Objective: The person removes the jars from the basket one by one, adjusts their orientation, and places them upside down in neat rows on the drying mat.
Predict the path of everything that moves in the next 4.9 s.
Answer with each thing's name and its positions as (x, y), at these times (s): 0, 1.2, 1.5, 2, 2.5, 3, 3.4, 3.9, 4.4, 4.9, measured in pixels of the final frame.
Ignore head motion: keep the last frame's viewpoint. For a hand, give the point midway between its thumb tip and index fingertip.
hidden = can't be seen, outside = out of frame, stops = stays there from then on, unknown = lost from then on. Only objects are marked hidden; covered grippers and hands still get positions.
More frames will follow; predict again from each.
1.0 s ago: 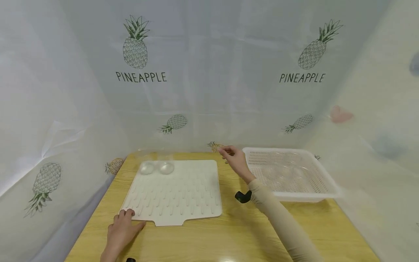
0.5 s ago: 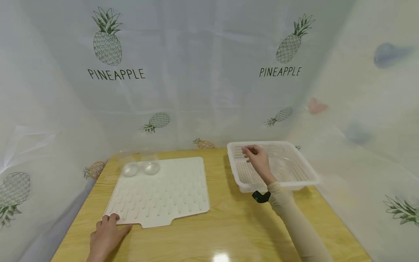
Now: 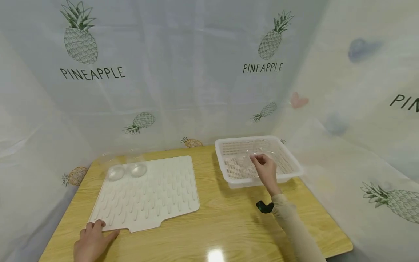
clear plastic jar: (247, 165) (246, 165) (246, 164) (246, 164) (245, 157) (241, 149) (226, 149) (198, 159) (187, 168) (182, 171)
left hand: (110, 234) (109, 235) (109, 235) (109, 235) (109, 235) (108, 236) (108, 235) (107, 235) (106, 219) (158, 174)
right hand: (254, 158) (253, 163) (251, 163) (252, 163) (249, 157) (245, 145) (230, 143) (199, 159) (186, 169) (180, 172)

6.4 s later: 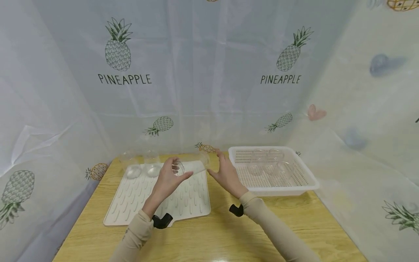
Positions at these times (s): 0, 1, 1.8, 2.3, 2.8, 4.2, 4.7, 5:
clear plastic jar: (193, 164) (190, 166) (189, 168) (183, 167) (180, 160) (172, 163) stops
left hand: (186, 167) (183, 167) (183, 172) (164, 181) (130, 216) unknown
right hand: (211, 161) (200, 162) (198, 161) (192, 158) (186, 152) (174, 157) stops

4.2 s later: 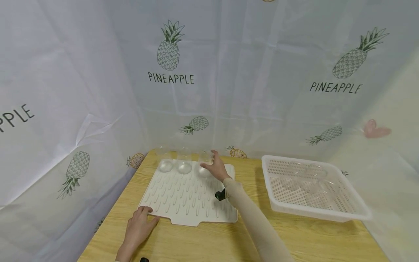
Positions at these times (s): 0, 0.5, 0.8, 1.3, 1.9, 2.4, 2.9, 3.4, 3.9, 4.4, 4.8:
right hand: (207, 158) (207, 158) (207, 159) (217, 154) (260, 157) (290, 185) (295, 181) (296, 175) (301, 172) stops

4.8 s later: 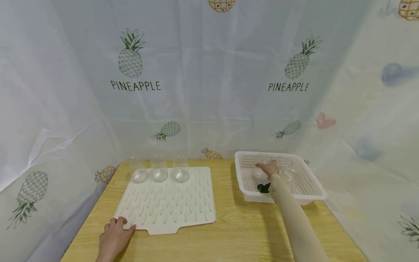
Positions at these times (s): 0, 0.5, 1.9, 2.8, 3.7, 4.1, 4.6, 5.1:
clear plastic jar: (262, 167) (259, 164) (227, 164) (203, 185) (198, 188) (197, 184) (193, 179) (192, 179)
left hand: (129, 229) (129, 230) (128, 227) (184, 181) (198, 187) (195, 185) (188, 180) (188, 181)
right hand: (269, 164) (264, 161) (227, 162) (203, 187) (198, 192) (202, 187) (213, 166) (206, 173)

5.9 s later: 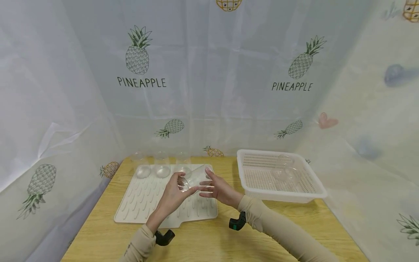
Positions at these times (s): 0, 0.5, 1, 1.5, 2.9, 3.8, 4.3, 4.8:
clear plastic jar: (196, 178) (192, 182) (179, 185) (165, 173) (132, 183) (133, 184) stops
left hand: (191, 183) (187, 187) (174, 192) (143, 214) (136, 228) stops
right hand: (206, 174) (200, 177) (188, 177) (167, 165) (128, 176) (131, 177) (157, 170) (208, 167)

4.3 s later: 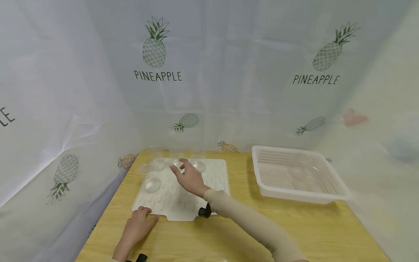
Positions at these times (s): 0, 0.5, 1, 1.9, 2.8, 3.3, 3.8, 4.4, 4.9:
clear plastic jar: (306, 177) (306, 177) (307, 176) (308, 175) (308, 175) (310, 163) (294, 159) (268, 160) (246, 173)
right hand: (174, 164) (224, 163) (290, 156) (325, 168) (317, 172) (313, 160) (300, 151) (267, 159) (245, 174)

